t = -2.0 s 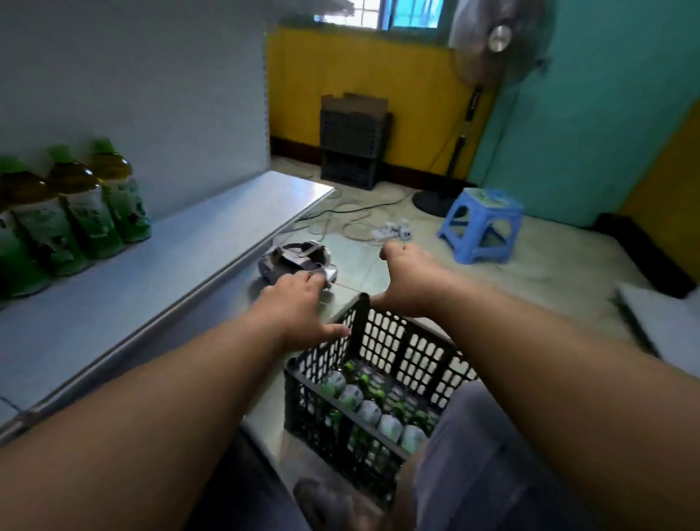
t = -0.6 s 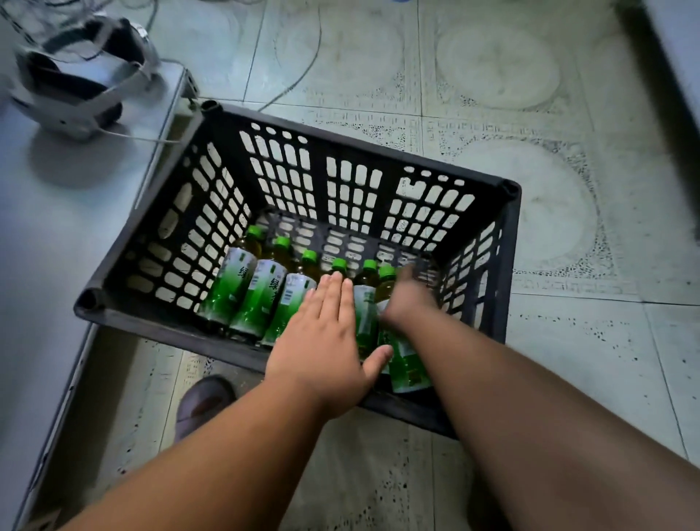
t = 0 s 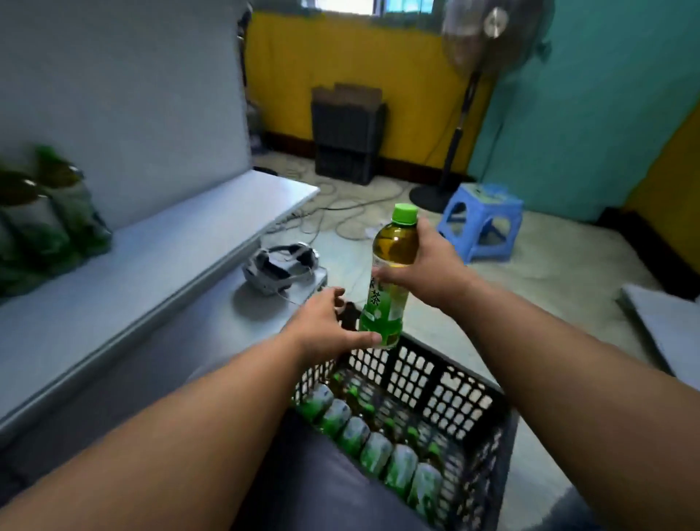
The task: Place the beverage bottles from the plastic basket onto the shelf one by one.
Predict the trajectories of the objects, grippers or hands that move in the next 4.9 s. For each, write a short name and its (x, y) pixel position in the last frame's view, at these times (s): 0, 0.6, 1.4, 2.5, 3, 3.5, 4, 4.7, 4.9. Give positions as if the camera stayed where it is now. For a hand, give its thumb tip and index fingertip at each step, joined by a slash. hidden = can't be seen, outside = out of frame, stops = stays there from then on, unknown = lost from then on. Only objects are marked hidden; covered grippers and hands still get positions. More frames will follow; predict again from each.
green tea bottle: (389, 279) (167, 224) (136, 211) (108, 188) stops
green tea bottle: (318, 400) (318, 400) (318, 400) (318, 400) (318, 400) (318, 400) (296, 405) (326, 353) (315, 315)
left hand: (381, 345)/(348, 296) (189, 282)/(143, 253) (159, 264)/(111, 248) (163, 265)/(116, 253) (312, 318)/(300, 291) (316, 366)/(303, 326) (314, 375)/(298, 335) (318, 368)/(300, 327) (311, 350)/(296, 323)
right hand: (369, 273)/(394, 236) (150, 227)/(160, 187) (122, 220)/(147, 188) (155, 238)/(151, 197) (308, 312)/(312, 280) (327, 368)/(344, 364) (310, 369)/(314, 380) (319, 340)/(333, 332) (302, 309)/(313, 294)

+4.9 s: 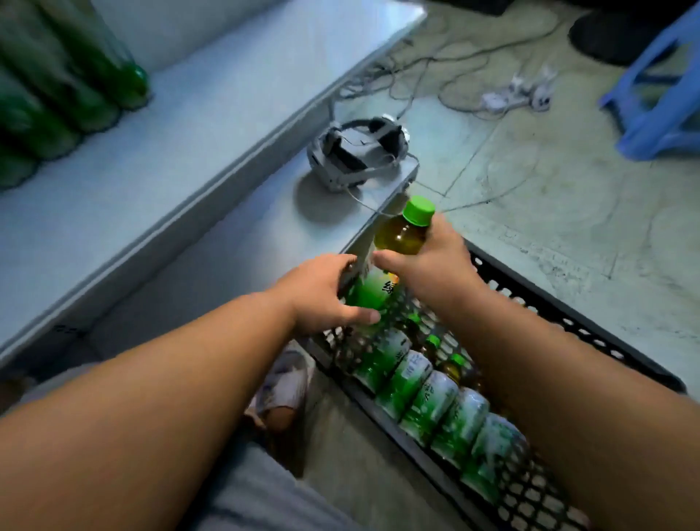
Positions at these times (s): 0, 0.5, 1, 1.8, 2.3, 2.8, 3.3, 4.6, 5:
green tea bottle: (389, 263) outside outside outside outside stops
green tea bottle: (388, 353) (388, 353) (388, 353) (388, 353) (388, 353) (388, 353) (388, 353) (387, 242) outside
left hand: (377, 317)/(362, 262) (28, 276)/outside outside outside outside (361, 280)/(329, 227) (379, 337)/(345, 282) (378, 299)/(329, 233) (113, 232)/(58, 159)
right hand: (368, 255)/(391, 228) outside outside outside outside (364, 249)/(374, 204) (373, 307)/(397, 303) (366, 247)/(376, 201) (36, 106)/outside

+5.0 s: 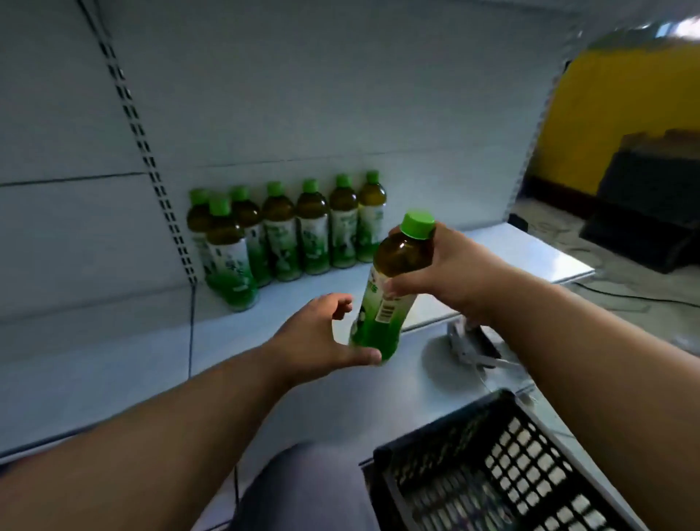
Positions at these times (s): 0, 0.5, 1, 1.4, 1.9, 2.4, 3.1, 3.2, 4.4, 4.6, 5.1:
green tea bottle: (393, 289) (278, 270) (273, 264) (270, 247) stops
green tea bottle: outside outside outside outside outside outside outside outside (359, 244) (331, 255) (308, 245)
left hand: (389, 362)/(355, 299) (288, 332)/(243, 300) (287, 338)/(245, 306) (289, 340)/(247, 307) (431, 358)/(413, 304) (493, 517)/(471, 451) outside/(446, 472) outside/(449, 466) (352, 317)/(309, 283) (332, 319)/(289, 298) (330, 324)/(289, 293)
right hand: (397, 297)/(393, 257) (269, 275)/(273, 239) (268, 282)/(286, 272) (267, 275)/(288, 257) (430, 356)/(436, 306) (506, 499)/(524, 482) (460, 512)/(488, 529) (463, 514)/(498, 517) (344, 251)/(347, 211) (314, 263)/(322, 222) (304, 275)/(319, 255)

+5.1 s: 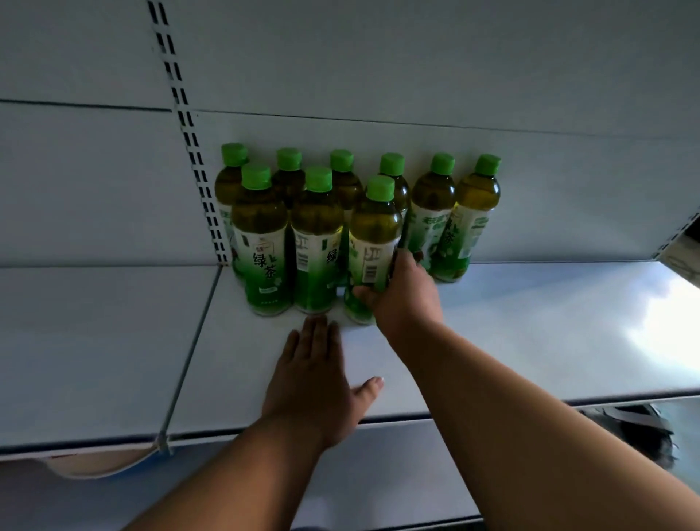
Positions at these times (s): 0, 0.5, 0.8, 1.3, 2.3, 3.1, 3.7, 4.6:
green tea bottle: outside outside outside outside outside outside (461, 290) (419, 242)
left hand: (378, 371)/(332, 309) (378, 370)/(332, 315) (557, 497)/(521, 390) outside outside (656, 526)/(558, 375) (451, 378)/(380, 318) (433, 378)/(380, 317)
right hand: (357, 290)/(383, 265) (380, 334)/(423, 287) outside/(613, 440) outside outside (670, 457)/(664, 349) (438, 297)/(466, 240) (410, 298)/(440, 263)

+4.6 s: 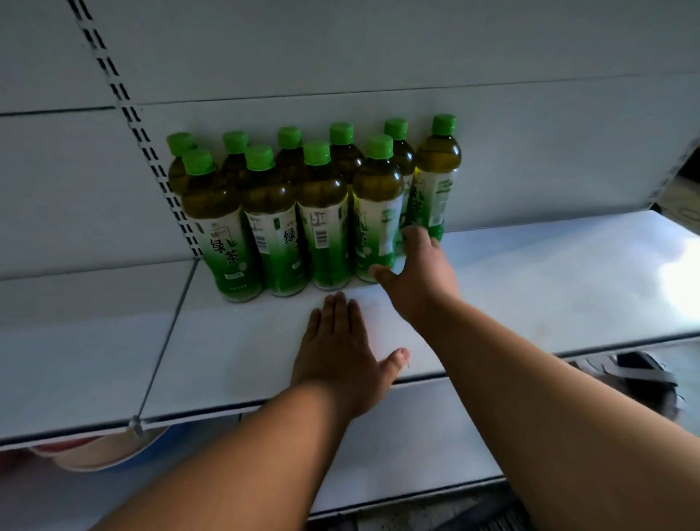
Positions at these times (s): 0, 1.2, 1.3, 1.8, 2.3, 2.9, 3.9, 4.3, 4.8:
green tea bottle: outside outside outside outside outside (561, 272) (429, 212) (423, 207) (423, 207)
left hand: (402, 345)/(350, 292) outside outside outside outside (562, 356)/(473, 254) (455, 335)/(402, 280) (448, 330)/(401, 280) outside/(633, 424)
right hand: (373, 268)/(403, 231) outside outside outside outside (543, 267)/(541, 201) (417, 242)/(434, 223) (416, 254)/(443, 224) outside

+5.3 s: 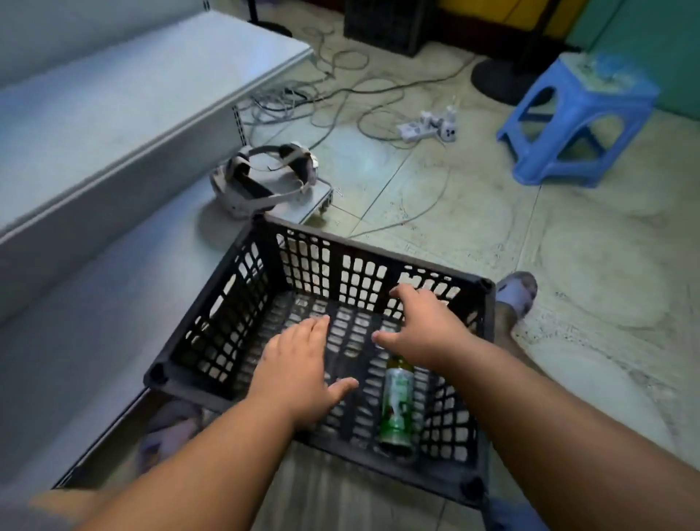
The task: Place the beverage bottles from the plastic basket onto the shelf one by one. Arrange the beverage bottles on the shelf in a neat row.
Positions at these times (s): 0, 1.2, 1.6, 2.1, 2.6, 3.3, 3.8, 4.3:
green tea bottle: (398, 400) (366, 316) (160, 119) outside outside outside outside outside
left hand: (361, 372)/(324, 306) (352, 378)/(308, 316) (202, 210)/(158, 158) (77, 155)/outside (36, 166)/outside (45, 173)/outside outside outside
right hand: (370, 334)/(391, 293) (346, 321)/(361, 272) (106, 142)/(89, 33) outside outside outside outside outside

